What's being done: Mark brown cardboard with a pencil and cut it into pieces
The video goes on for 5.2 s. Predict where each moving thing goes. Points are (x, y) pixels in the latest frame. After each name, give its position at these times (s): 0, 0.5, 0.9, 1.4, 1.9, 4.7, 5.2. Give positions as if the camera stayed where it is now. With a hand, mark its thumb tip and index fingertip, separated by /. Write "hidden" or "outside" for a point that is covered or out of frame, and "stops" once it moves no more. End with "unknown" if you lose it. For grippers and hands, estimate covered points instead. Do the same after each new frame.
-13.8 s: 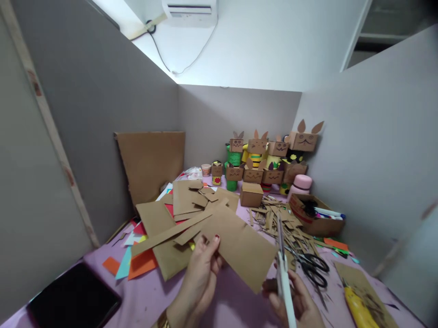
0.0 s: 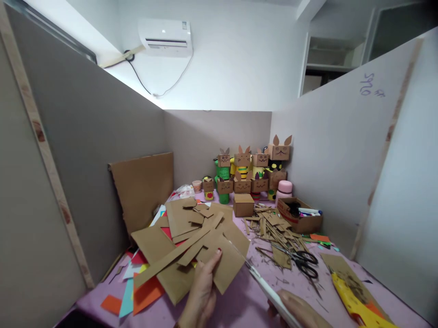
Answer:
white-handled scissors: hidden hidden hidden (270, 252) (277, 240) hidden hidden
brown cardboard piece: (224, 255) (229, 257) (226, 254) (252, 277) (254, 286) (236, 268) (220, 262)
left hand: (222, 251)/(217, 242) (226, 253)/(223, 248) (224, 253)/(223, 247) (228, 249)/(239, 252) (252, 283)/(252, 269) (239, 264)/(234, 254) (225, 256)/(218, 249)

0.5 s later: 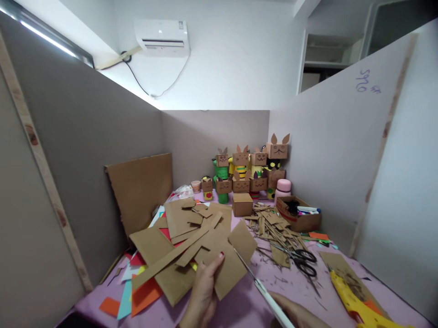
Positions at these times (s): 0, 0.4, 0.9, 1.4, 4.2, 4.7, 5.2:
white-handled scissors: hidden hidden (268, 251) (275, 240) hidden hidden (274, 267)
brown cardboard piece: (227, 257) (223, 255) (250, 277) (251, 286) (234, 268) (218, 262) (215, 259)
left hand: (224, 254)/(221, 248) (222, 254)/(221, 247) (225, 249)/(236, 252) (250, 283)/(249, 269) (237, 264)/(232, 254) (223, 256)/(216, 249) (217, 250)/(212, 245)

